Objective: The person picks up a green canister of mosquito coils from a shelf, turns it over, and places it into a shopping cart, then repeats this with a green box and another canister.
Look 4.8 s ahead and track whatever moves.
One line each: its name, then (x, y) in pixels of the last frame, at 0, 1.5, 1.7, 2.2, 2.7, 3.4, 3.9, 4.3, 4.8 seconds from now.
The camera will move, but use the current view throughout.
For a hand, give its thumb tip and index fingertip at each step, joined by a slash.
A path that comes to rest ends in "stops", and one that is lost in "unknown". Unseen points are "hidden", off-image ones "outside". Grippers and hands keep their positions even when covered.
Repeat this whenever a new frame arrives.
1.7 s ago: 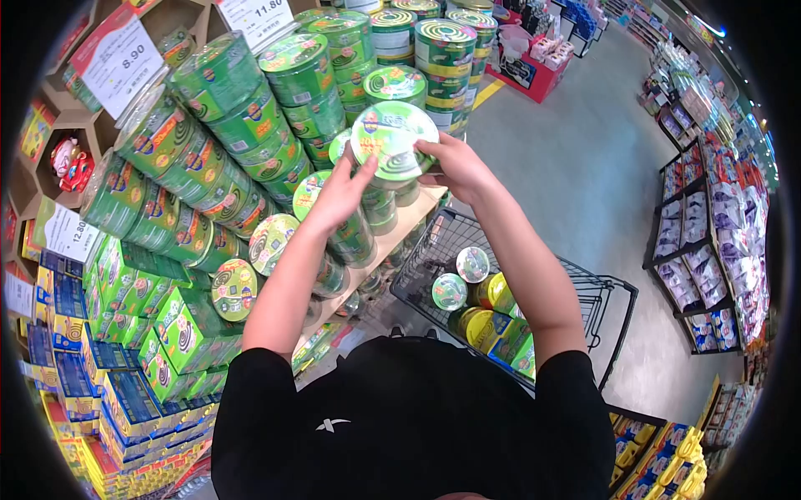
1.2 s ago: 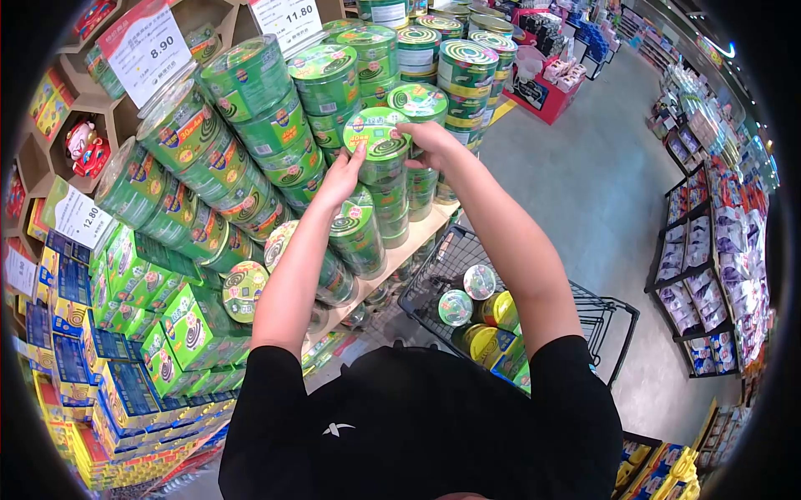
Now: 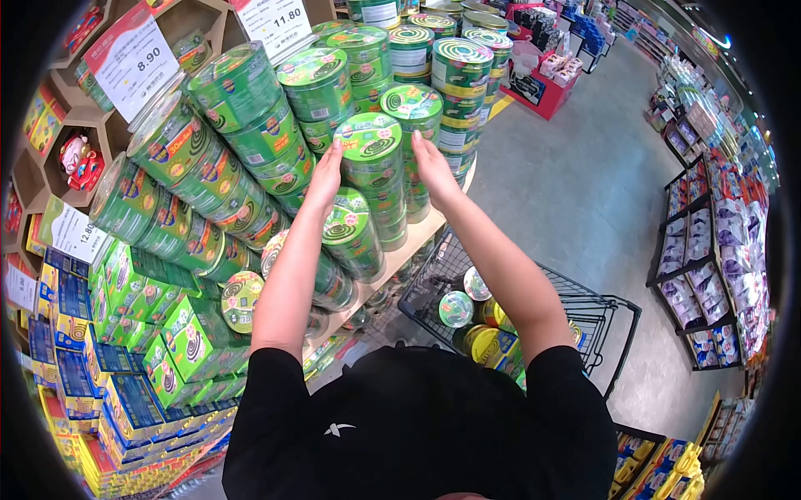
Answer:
left hand: (336, 142)/(339, 143) (370, 151)/(346, 130) (390, 150)/(361, 122) (409, 144)/(380, 116) (401, 145)/(376, 107) (252, 92)/(225, 65) (354, 170)/(325, 123) (428, 313)/(419, 295) (445, 312)/(436, 295)
right hand: (414, 134)/(406, 142) (464, 248)/(452, 252) (467, 267)/(456, 272) (467, 286)/(458, 290) (470, 292)/(460, 296) (462, 296)/(455, 298) (463, 305)/(458, 308) (468, 325)/(462, 329) (463, 314)/(470, 316)

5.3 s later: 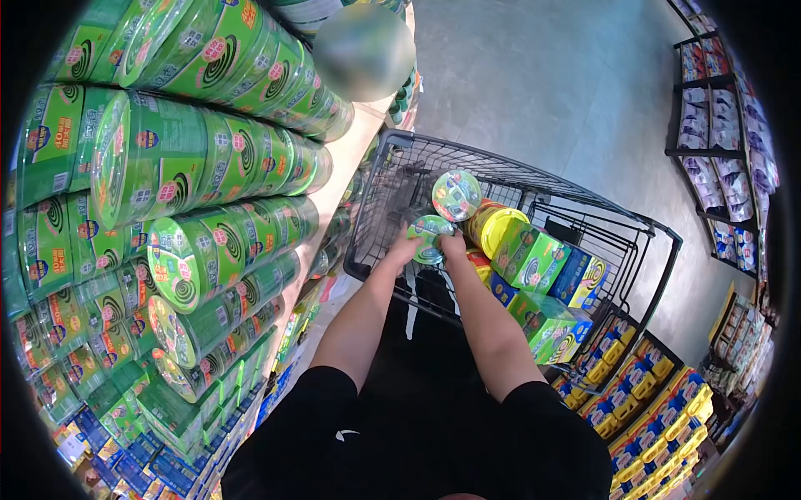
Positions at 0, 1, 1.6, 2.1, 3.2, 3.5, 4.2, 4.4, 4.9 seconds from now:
mosquito coil canister with yellow-green lid: (456, 196) (456, 196) (457, 196) (456, 202) (247, 335) (197, 355) (146, 354) (139, 349) (145, 333)
left hand: (424, 238)/(405, 224) (418, 212)/(412, 194) (447, 188)/(440, 171) (455, 212)/(429, 185) (252, 431)/(182, 377) (240, 456)/(130, 421) (164, 466)/(118, 432) (153, 445)/(117, 429) (152, 423)/(116, 410)
right hand: (439, 237)/(447, 225) (451, 218)/(454, 211) (456, 217)/(454, 210) (464, 224)/(458, 217) (278, 409)/(279, 327) (194, 426)/(186, 354) (150, 447)/(136, 387) (227, 394)/(219, 326) (447, 294)/(428, 268)

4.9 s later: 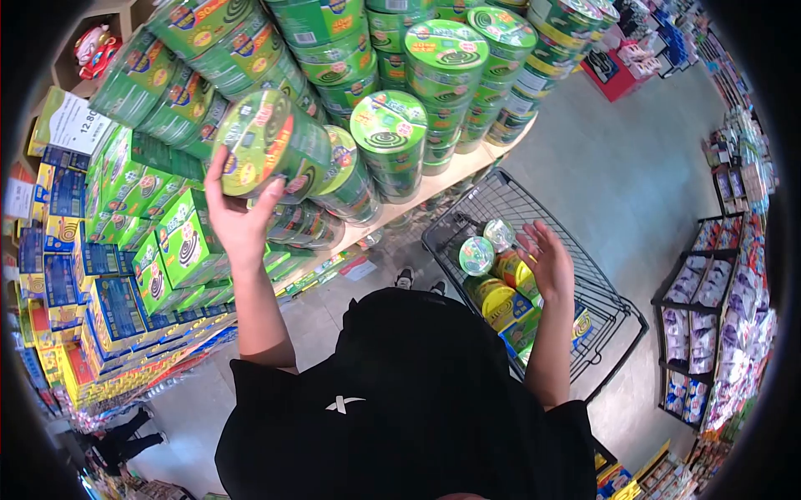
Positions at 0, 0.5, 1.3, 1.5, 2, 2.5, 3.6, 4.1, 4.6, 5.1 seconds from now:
mosquito coil canister with yellow-green lid: (269, 147) (298, 143) (306, 140) (304, 139) (304, 139) (303, 139) (305, 145) stops
green mosquito coil canister: (476, 256) (476, 256) (476, 256) (476, 256) (476, 256) (476, 256) (472, 259) (486, 253) (519, 225) (466, 135)
left hand: (279, 182)/(227, 147) (317, 179)/(266, 143) (317, 177)/(275, 133) (313, 176)/(273, 133) (313, 177)/(271, 131) (314, 178)/(271, 131) (467, 252)/(458, 240) (488, 248)/(475, 232) (507, 213)/(501, 192) (433, 168)/(406, 129)
right hand: (549, 232)/(535, 223) (537, 238)/(524, 231) (534, 246)/(521, 239) (533, 247)/(521, 240) (524, 244)/(513, 240) (521, 243)/(510, 240) (491, 242)/(488, 253) (510, 234)/(503, 244) (552, 234)/(549, 226) (518, 139)/(500, 135)

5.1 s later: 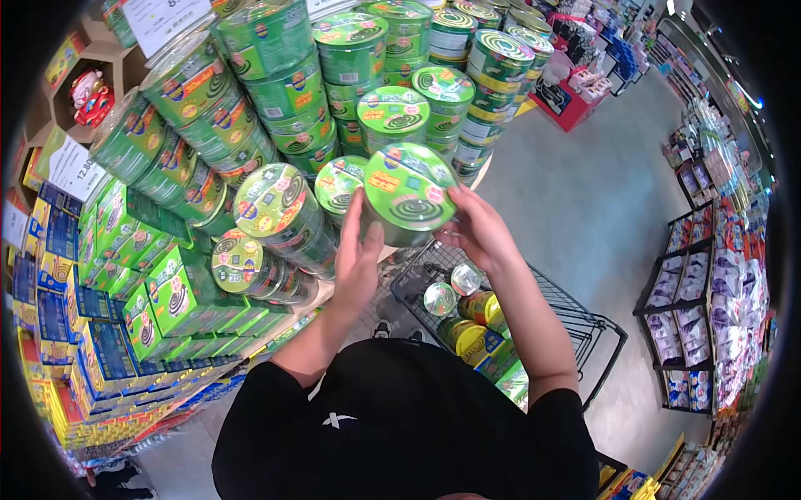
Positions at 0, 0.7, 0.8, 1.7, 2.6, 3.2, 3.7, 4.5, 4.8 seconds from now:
green mosquito coil canister: (409, 191) (338, 155) (338, 155) (340, 162) stops
left hand: (381, 223)/(358, 191) (323, 120)/(316, 141) (326, 121)/(314, 138) (328, 121)/(317, 138) (359, 182)/(337, 120) (364, 191)/(357, 120) (369, 189)/(353, 120) (263, 183)/(238, 146) (274, 283)/(268, 271)
right hand: (454, 188)/(441, 186) (371, 143)/(374, 147) (370, 142)/(372, 147) (364, 142)/(363, 154) (421, 208)/(413, 206) (481, 294)/(477, 290) (471, 297)/(467, 292) (461, 304)/(457, 300) (447, 300)/(443, 296)

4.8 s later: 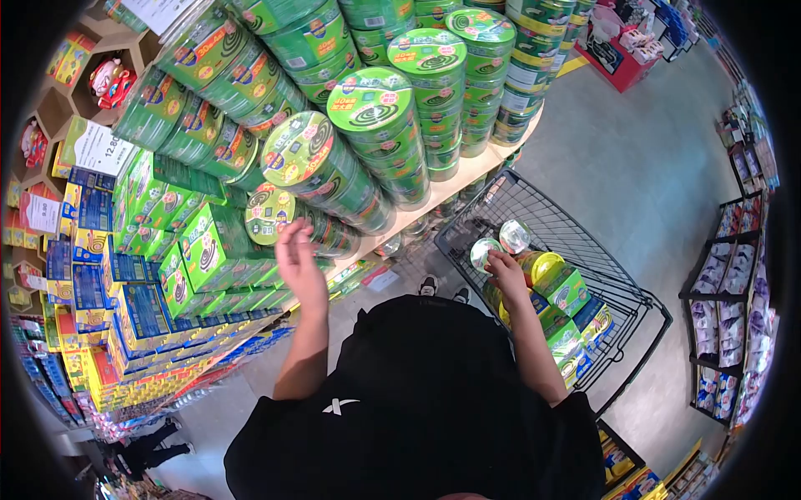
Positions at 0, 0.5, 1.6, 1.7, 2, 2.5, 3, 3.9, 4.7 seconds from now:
left hand: (302, 234)/(297, 222) (342, 222)/(312, 210) (355, 227)/(318, 211) (362, 230)/(320, 213) (352, 233)/(312, 216) (244, 171)/(252, 153) (239, 161)/(260, 139) (260, 217)/(242, 200) (297, 224)/(270, 198)
right hand: (491, 256)/(488, 252) (464, 253)/(461, 249) (355, 213)/(364, 177) (356, 210)/(363, 177) (363, 204)/(365, 172) (341, 200)/(344, 150) (337, 210)/(340, 160) (393, 235)/(389, 197) (431, 250)/(431, 223)

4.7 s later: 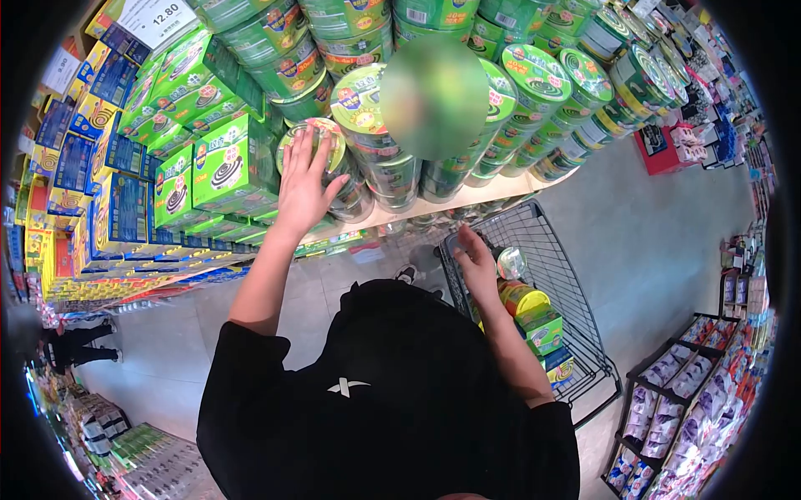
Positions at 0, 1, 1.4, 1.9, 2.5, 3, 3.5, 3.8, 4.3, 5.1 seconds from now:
left hand: (340, 175)/(324, 136) (360, 187)/(315, 185) (357, 191)/(317, 185) (349, 225)/(336, 225) (404, 242)/(408, 246) (482, 311)/(508, 272) (515, 320)/(526, 260) (498, 297)/(513, 259) (334, 216)/(316, 205) (333, 213)/(309, 201)
right hand: (455, 252)/(462, 226) (476, 274)/(477, 262) (477, 274)/(477, 263) (476, 273)/(475, 264) (480, 271)/(473, 272) (540, 239)/(514, 234) (525, 245)/(505, 239) (523, 248)/(506, 241) (507, 261)/(498, 257) (503, 265)/(494, 262)

